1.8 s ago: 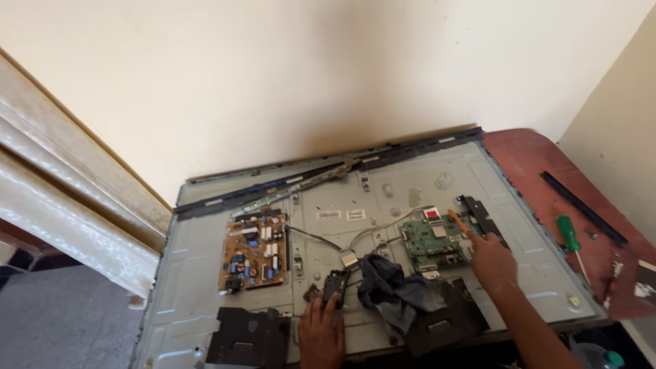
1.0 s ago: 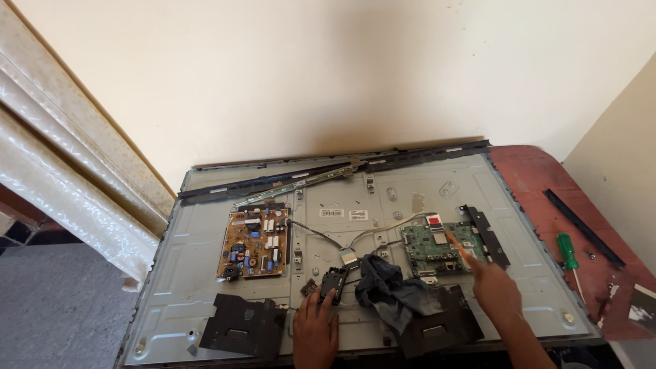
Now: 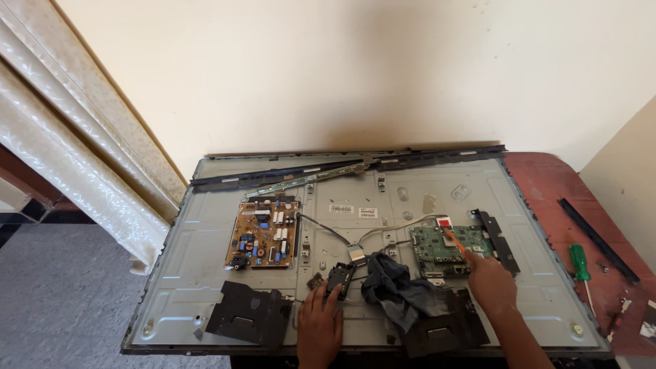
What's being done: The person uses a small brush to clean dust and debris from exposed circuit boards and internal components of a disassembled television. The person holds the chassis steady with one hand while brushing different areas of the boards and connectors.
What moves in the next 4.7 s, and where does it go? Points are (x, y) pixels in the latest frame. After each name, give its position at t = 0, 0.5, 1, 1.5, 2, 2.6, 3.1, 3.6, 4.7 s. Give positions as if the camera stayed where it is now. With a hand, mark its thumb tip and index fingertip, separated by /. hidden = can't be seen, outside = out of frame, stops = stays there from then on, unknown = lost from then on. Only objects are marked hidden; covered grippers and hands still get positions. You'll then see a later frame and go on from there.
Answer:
orange toothbrush: (458, 244) (460, 251) (463, 255) (464, 264) (462, 261) (472, 266) (439, 244) (438, 264) (428, 243)
right hand: (474, 262)/(465, 251) (480, 271)/(468, 260) (479, 274)/(470, 261) (481, 289)/(472, 273) (480, 281)/(472, 266) (497, 282)/(484, 269) (455, 260)/(449, 250) (456, 285)/(448, 273) (446, 265)/(436, 250)

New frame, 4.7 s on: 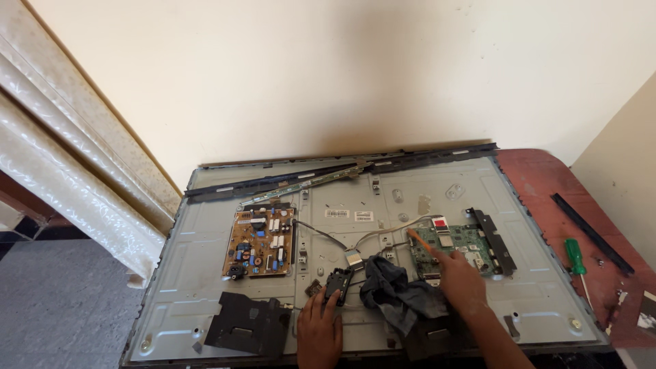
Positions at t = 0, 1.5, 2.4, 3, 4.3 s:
orange toothbrush: (424, 244) (521, 266) (525, 278) (537, 305) (481, 266)
right hand: (443, 266)/(433, 251) (540, 287)/(528, 270) (541, 308)/(534, 287) (555, 332)/(547, 307) (498, 297)/(490, 277)

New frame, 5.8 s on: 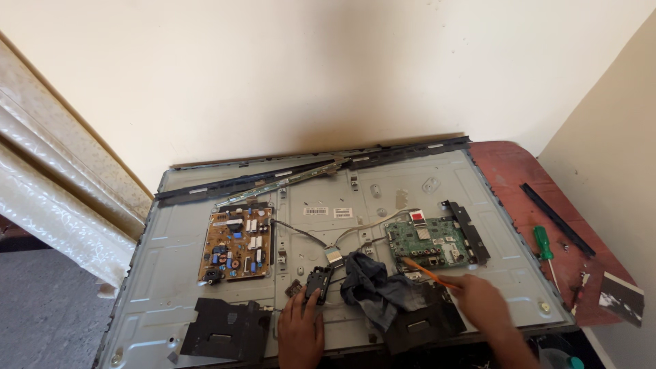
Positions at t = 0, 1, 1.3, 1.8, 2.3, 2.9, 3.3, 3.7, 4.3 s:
orange toothbrush: (428, 274) (416, 250) (444, 248) (416, 238) (403, 227) (417, 234) (435, 246) (438, 251) (439, 251)
right hand: (454, 292)/(442, 276) (442, 266)/(429, 256) (466, 265)/(455, 253) (433, 254)/(422, 245) (419, 245)/(409, 235) (441, 247)/(427, 236) (450, 264)/(440, 248) (455, 274)/(447, 258) (454, 272)/(445, 256)

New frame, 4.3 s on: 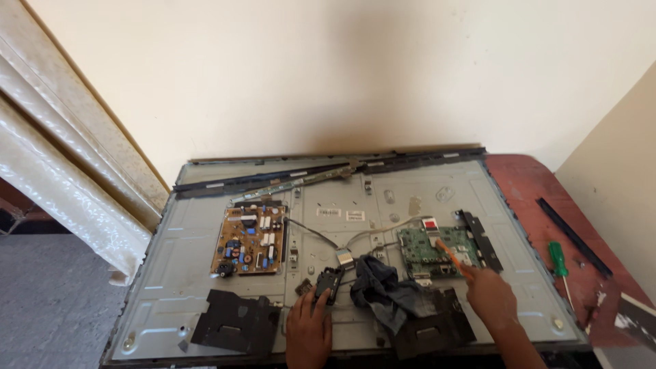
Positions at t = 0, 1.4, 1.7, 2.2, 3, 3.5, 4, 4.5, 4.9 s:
orange toothbrush: (454, 259) (461, 244) (473, 258) (472, 265) (456, 254) (465, 264) stops
right hand: (469, 281)/(460, 265) (476, 264)/(467, 252) (487, 281)/(480, 267) (487, 290)/(478, 272) (471, 273)/(462, 259) (480, 286)/(472, 272) (482, 284)/(473, 267) (487, 280)/(477, 266) (482, 278)/(471, 265)

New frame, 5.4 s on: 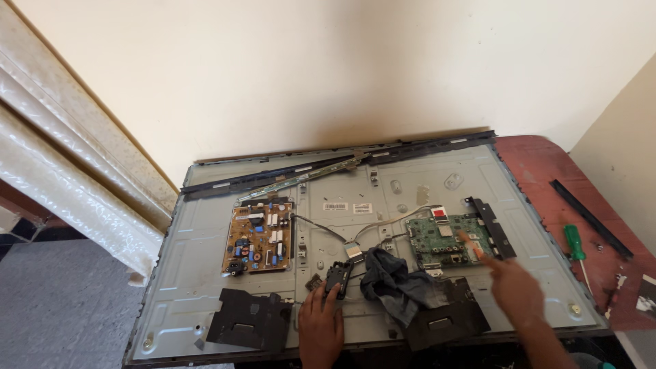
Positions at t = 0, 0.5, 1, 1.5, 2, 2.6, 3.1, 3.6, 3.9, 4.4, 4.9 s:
orange toothbrush: (477, 249) (486, 261) (491, 272) (488, 271) (483, 245) (488, 248) (499, 258) (511, 281) (493, 255) (484, 262) (501, 283)
right hand: (494, 271)/(485, 259) (501, 280)/(492, 263) (506, 297)/(498, 276) (503, 298)/(496, 277) (499, 272)/(492, 256) (503, 274)/(497, 258) (512, 285)/(505, 266) (527, 314)/(521, 292) (509, 280)/(503, 263) (500, 289)/(493, 270) (520, 302)/(514, 286)

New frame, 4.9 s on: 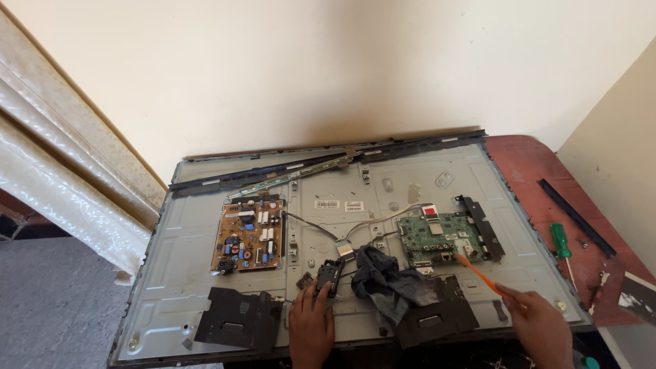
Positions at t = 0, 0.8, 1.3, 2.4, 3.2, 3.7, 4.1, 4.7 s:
orange toothbrush: (487, 281) (475, 281) (479, 309) (494, 239) (491, 326) (479, 311) (480, 297) (484, 325)
right hand: (505, 300)/(499, 284) (496, 303)/(490, 287) (501, 326)/(497, 310) (509, 258)/(503, 243) (518, 346)/(511, 328) (507, 331)/(496, 309) (499, 321)/(489, 301) (513, 344)/(504, 322)

